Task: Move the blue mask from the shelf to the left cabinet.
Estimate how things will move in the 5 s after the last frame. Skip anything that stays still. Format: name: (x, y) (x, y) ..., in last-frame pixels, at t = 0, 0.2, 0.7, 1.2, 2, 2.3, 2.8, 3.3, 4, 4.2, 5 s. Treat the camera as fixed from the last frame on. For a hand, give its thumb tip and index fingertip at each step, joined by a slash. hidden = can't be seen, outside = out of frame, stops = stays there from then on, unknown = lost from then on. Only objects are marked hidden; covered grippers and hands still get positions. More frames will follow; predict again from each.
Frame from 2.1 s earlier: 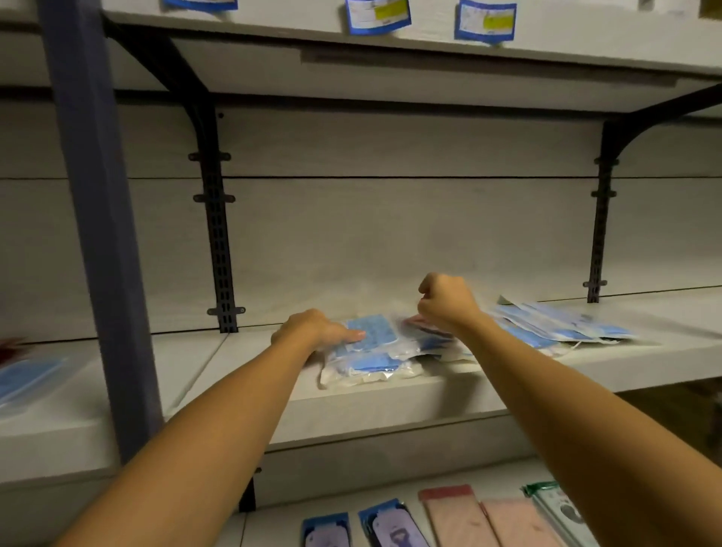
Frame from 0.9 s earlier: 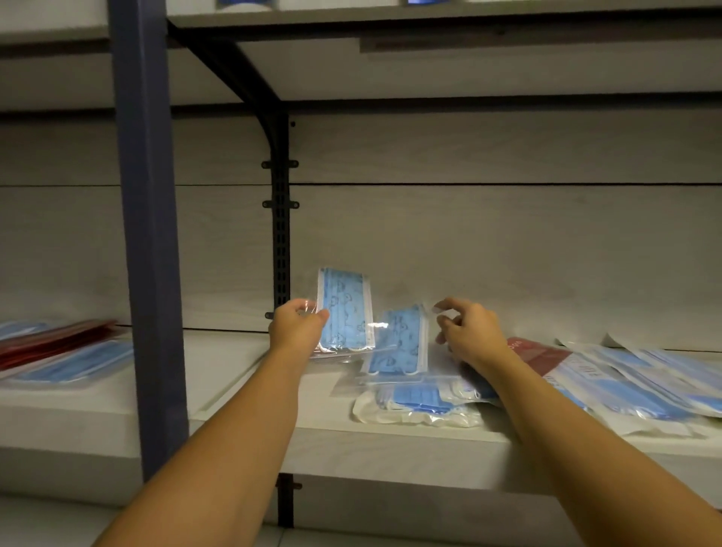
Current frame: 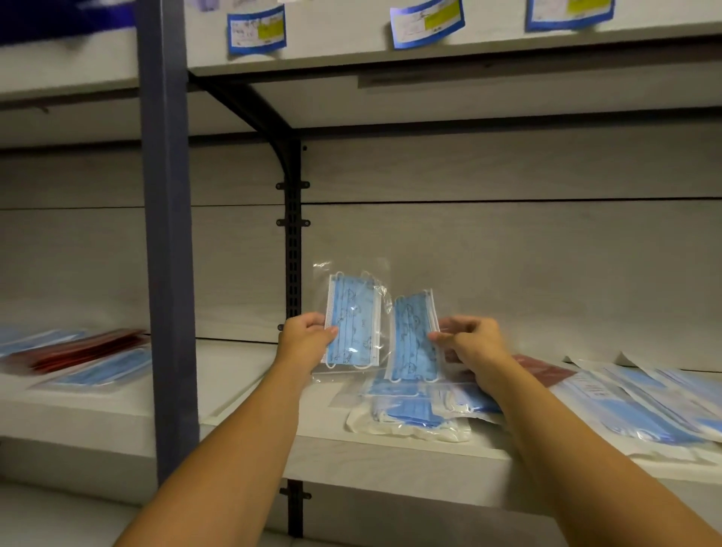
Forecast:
blue patterned mask in clear wrapper: (353, 320) (351, 322) (295, 307) outside outside outside outside (83, 327) (106, 362) (109, 362) hidden
blue patterned mask in clear wrapper: (413, 336) (405, 332) (363, 311) (193, 343) outside (55, 320) (123, 269) (168, 276) (172, 286) (174, 289) (141, 333)
left hand: (333, 330)/(335, 327) (331, 333)/(332, 334) (269, 324)/(270, 323) outside outside outside outside (71, 334)/(48, 331) (88, 369)/(91, 357) (90, 366)/(90, 356) (34, 331)/(50, 326)
right hand: (429, 336)/(436, 328) (423, 332)/(428, 322) (380, 317)/(386, 302) (214, 347)/(225, 328) outside/(16, 346) (56, 320)/(71, 307) (128, 268)/(129, 258) (163, 272)/(167, 269) (166, 278)/(166, 276) (165, 283)/(165, 279) (126, 328)/(145, 326)

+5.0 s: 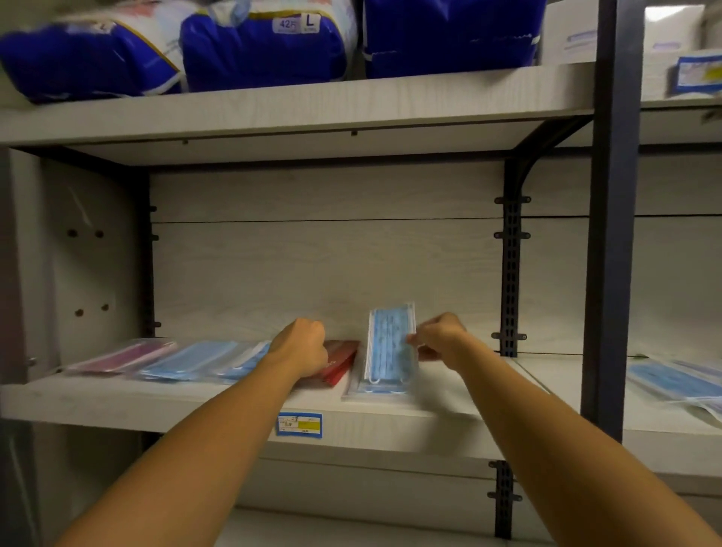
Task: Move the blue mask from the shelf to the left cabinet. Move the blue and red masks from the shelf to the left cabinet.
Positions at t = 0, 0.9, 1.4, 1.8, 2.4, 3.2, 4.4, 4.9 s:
blue patterned mask in clear wrapper: (390, 345) (382, 371) stops
blue patterned mask with loose ear loop: hidden (677, 380) (677, 380) (677, 380) (677, 380) (662, 372) (685, 326) (715, 332)
red mask in clear wrapper: outside outside outside outside outside outside outside (675, 318)
left hand: (316, 346)/(316, 340) (335, 362)/(331, 357) (437, 390)/(425, 378) (607, 420)/(587, 414) outside (673, 380)/(615, 367) (667, 339)/(659, 332) (710, 357)/(671, 336)
right hand: (406, 340)/(417, 338) (438, 373)/(450, 356) (542, 409)/(534, 382) outside/(706, 413) outside outside outside outside

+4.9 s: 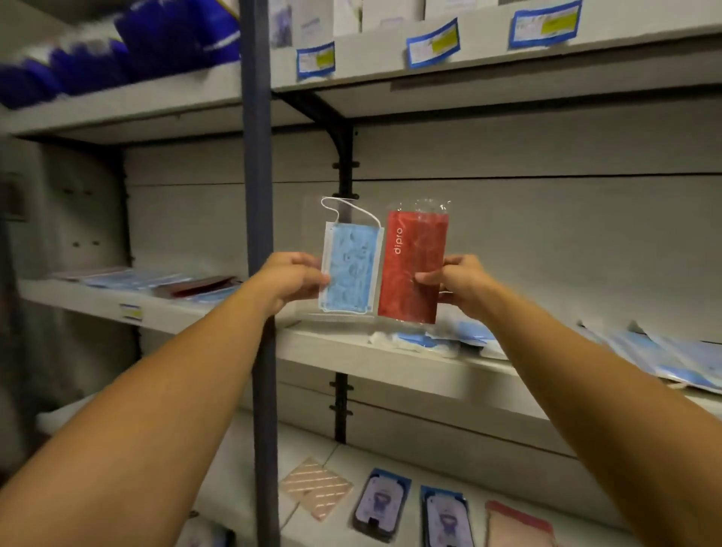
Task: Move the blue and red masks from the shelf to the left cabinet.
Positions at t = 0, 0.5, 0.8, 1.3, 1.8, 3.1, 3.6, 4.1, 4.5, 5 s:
blue patterned mask with loose ear loop: (351, 267) (205, 267) (115, 262) (90, 267) (168, 261) (225, 297) stops
red mask in clear wrapper: (413, 267) (303, 263) (230, 252) (186, 260) (226, 256) (263, 269) (264, 268) (238, 241) (204, 257) (195, 285)
left hand: (329, 283)/(326, 270) (178, 286)/(175, 274) (83, 279)/(84, 265) (64, 284)/(68, 270) (147, 273)/(150, 263) (206, 296)/(203, 289) (206, 290)/(201, 277) (158, 272)/(164, 263) (118, 272)/(125, 267) (99, 279)/(111, 273)
right hand: (415, 284)/(422, 271) (298, 274)/(309, 264) (219, 260)/(231, 251) (175, 264)/(179, 258) (217, 258)/(219, 253) (249, 267)/(257, 263) (249, 266)/(256, 261) (222, 243)/(229, 237) (187, 257)/(194, 256) (183, 274)/(203, 272)

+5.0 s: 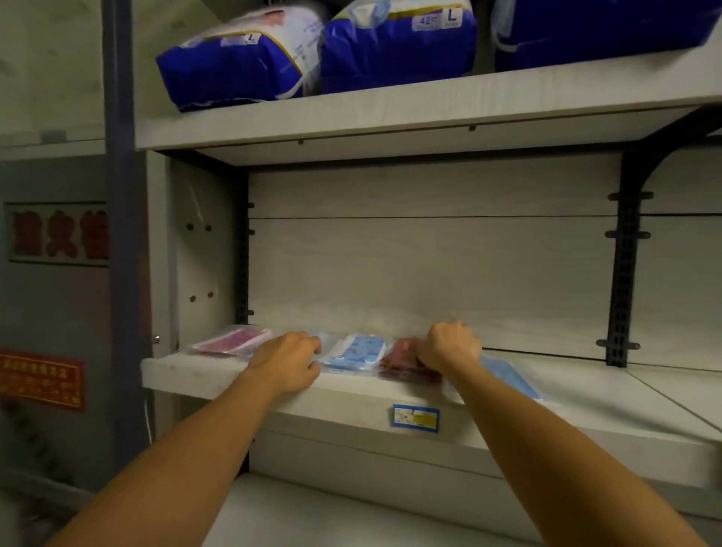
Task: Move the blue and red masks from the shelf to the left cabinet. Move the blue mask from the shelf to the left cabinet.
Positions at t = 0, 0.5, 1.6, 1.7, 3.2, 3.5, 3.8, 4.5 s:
left hand: (318, 359)/(320, 347) (391, 360)/(394, 351) outside outside outside outside outside outside
right hand: (423, 344)/(439, 339) (493, 370)/(494, 356) outside outside outside outside outside outside

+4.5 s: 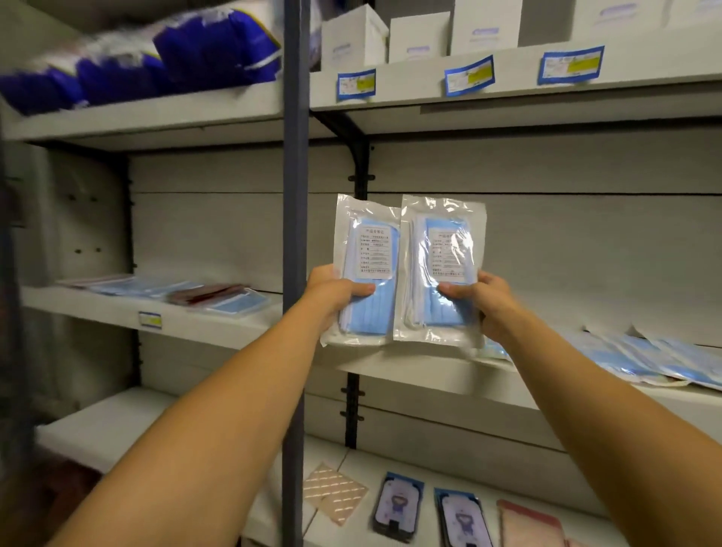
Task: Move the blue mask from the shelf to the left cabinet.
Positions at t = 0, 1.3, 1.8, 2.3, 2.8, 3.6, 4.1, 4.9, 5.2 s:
white-edged pack of blue masks: (365, 272) (165, 254) (196, 243) (221, 250) (231, 255) (295, 308) stops
white-edged pack of blue masks: (441, 271) (161, 233) (214, 248) (255, 286) (261, 306) (262, 317) stops
left hand: (376, 287)/(360, 274) (145, 269)/(143, 259) (177, 252)/(177, 245) (199, 257)/(198, 249) (212, 261)/(213, 253) (275, 293)/(270, 295) (248, 284)/(251, 279) (168, 299)/(182, 290) (172, 315)/(190, 309)
right hand: (437, 292)/(445, 278) (207, 254)/(227, 241) (247, 262)/(267, 256) (273, 296)/(299, 296) (279, 301)/(318, 294) (297, 272)/(304, 263) (291, 290)/(296, 285) (239, 322)/(254, 304) (267, 341)/(283, 321)

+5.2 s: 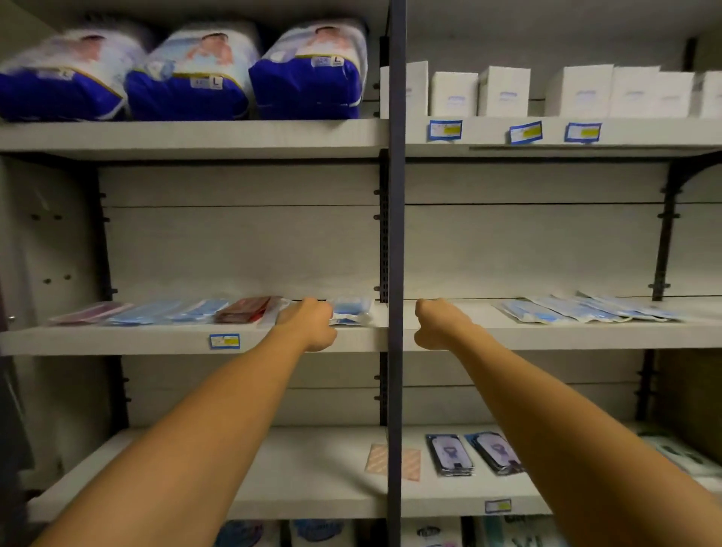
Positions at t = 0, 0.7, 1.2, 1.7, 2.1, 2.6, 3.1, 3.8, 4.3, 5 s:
white-edged pack of blue masks: (528, 311) (528, 311) (528, 311) (528, 311) (532, 315) (533, 310) (524, 292) (506, 260) (439, 256) (313, 281)
white-edged pack of blue masks: (632, 307) (632, 307) (632, 307) (632, 307) (615, 312) (619, 315) (597, 314) (547, 256) (457, 254) (363, 276)
left hand: (325, 325)/(326, 319) (480, 322)/(478, 315) (499, 317)/(495, 318) (510, 298)/(500, 303) (543, 306)/(517, 303) (539, 308)/(529, 307) (536, 295)/(520, 288) (519, 269)/(502, 263) (452, 272)/(434, 262) (320, 297)/(303, 286)
right hand: (423, 331)/(421, 316) (566, 340)/(562, 328) (594, 331)/(592, 325) (627, 303)/(629, 305) (634, 299)/(643, 306) (634, 310)/(646, 305) (633, 304)/(653, 311) (600, 269)/(600, 262) (511, 273)/(507, 264) (399, 298)/(402, 287)

